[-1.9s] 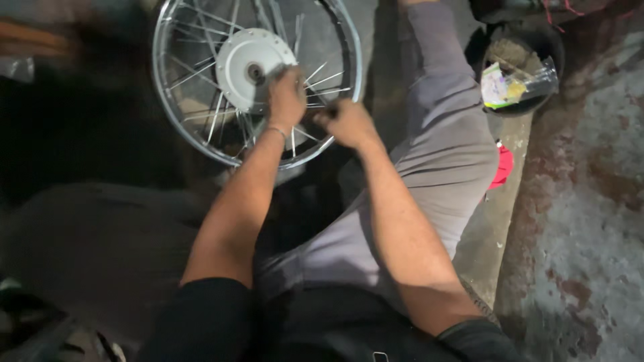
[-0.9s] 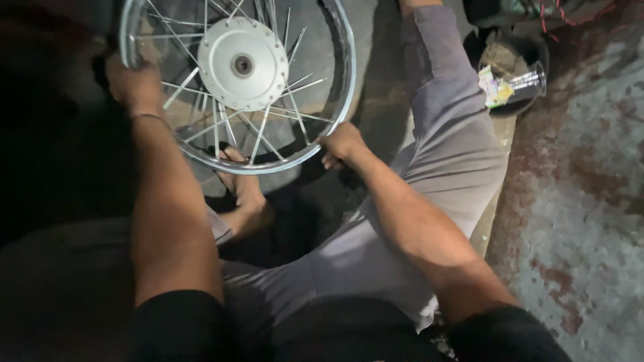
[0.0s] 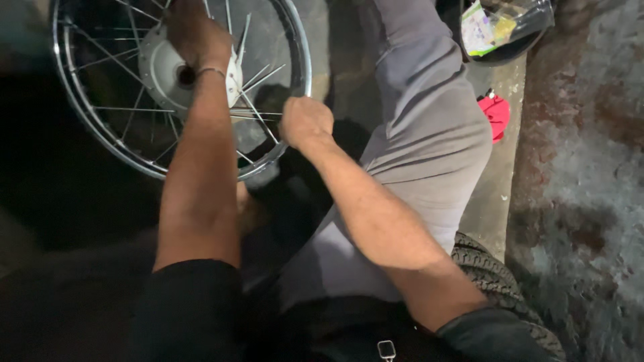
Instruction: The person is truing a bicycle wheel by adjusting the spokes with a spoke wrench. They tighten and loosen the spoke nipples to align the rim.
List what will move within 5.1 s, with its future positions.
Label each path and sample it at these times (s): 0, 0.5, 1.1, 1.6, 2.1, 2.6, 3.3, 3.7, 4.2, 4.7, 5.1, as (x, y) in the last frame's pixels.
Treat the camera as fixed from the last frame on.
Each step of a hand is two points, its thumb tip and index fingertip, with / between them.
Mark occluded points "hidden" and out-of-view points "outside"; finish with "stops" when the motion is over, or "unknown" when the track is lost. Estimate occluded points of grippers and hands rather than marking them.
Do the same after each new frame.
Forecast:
left hand: (209, 14)/outside (250, 41)/(246, 35) (260, 82)/(253, 71) (257, 73)/(252, 68) (266, 74)/(266, 57) (276, 68)/(278, 47) (292, 64)/(292, 54) (298, 64)/(297, 60) (299, 70)/(303, 67) stops
right hand: (288, 123)/(294, 120) (281, 119)/(285, 116) (389, 92)/(400, 78) (429, 94)/(438, 82) (433, 88)/(439, 75) (440, 93)/(442, 83) (418, 58)/(419, 48) (319, 72)/(318, 75) (313, 66)/(307, 70) (308, 60)/(307, 65) (314, 61)/(306, 58)

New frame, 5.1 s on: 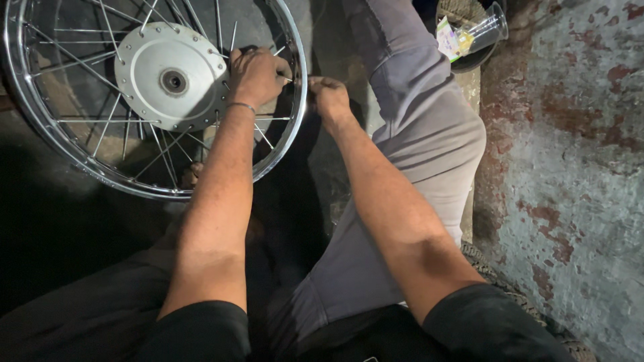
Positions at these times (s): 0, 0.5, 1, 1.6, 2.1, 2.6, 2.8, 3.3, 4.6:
right hand: (303, 73)/(295, 70) (295, 76)/(291, 74) (296, 83)/(290, 75) (296, 78)/(292, 76) (297, 77)/(291, 72) (295, 82)/(294, 82) (293, 82)/(295, 82) (296, 102)/(294, 96) (298, 76)/(292, 74)

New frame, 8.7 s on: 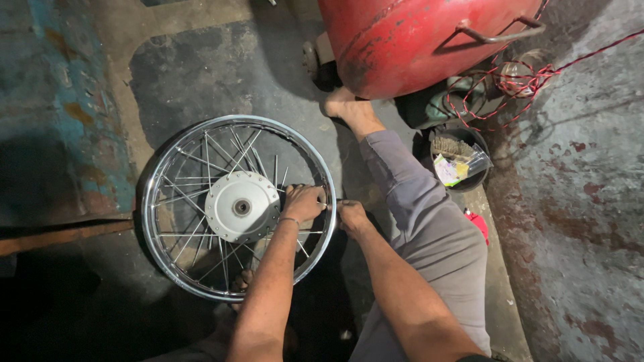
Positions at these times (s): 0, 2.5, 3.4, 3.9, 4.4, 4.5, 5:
left hand: (324, 207)/(322, 202) (317, 188)/(320, 181) (318, 185)/(318, 180) stops
right hand: (330, 204)/(327, 205) (348, 168)/(351, 164) (325, 168)/(323, 166) (324, 172)/(320, 170) (327, 160)/(321, 172) (326, 161)/(320, 172) (319, 167)/(321, 176)

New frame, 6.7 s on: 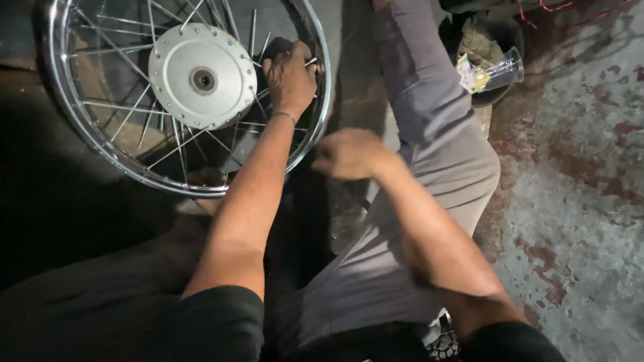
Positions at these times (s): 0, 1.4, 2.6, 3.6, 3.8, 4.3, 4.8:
right hand: (318, 166)/(328, 158) (292, 189)/(302, 179) (292, 187)/(302, 175) (291, 186)/(301, 175) (292, 185)/(304, 175) (291, 185)/(303, 174) (292, 182)/(294, 166)

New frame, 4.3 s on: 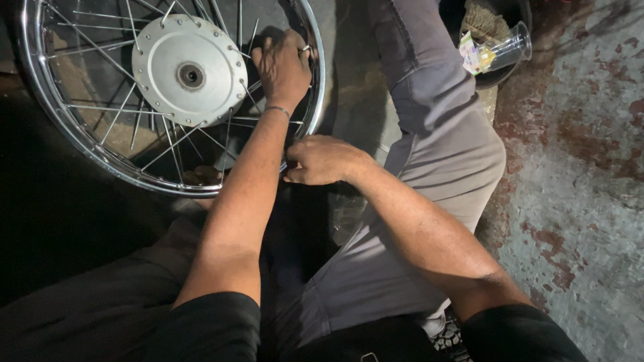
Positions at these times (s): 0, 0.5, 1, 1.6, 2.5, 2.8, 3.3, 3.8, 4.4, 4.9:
chrome spoked wheel with silver hub: (180, 69) (187, 72) (193, 70) (200, 94) stops
left hand: (307, 51)/(301, 46) (309, 54)/(308, 51) (305, 46)/(300, 33) outside (143, 48)/(181, 52) (165, 42)/(194, 49) (200, 55)/(213, 60) (299, 72)/(298, 66) (399, 167)/(394, 150) (332, 103)/(328, 97)
right hand: (288, 180)/(299, 167) (288, 176)/(290, 160) (293, 156)/(292, 139) (277, 179)/(266, 176) (271, 200)/(268, 186) (277, 210)/(277, 200) (283, 233)/(287, 223) (317, 187)/(334, 189) (413, 80)/(411, 93) (359, 145)/(346, 124)

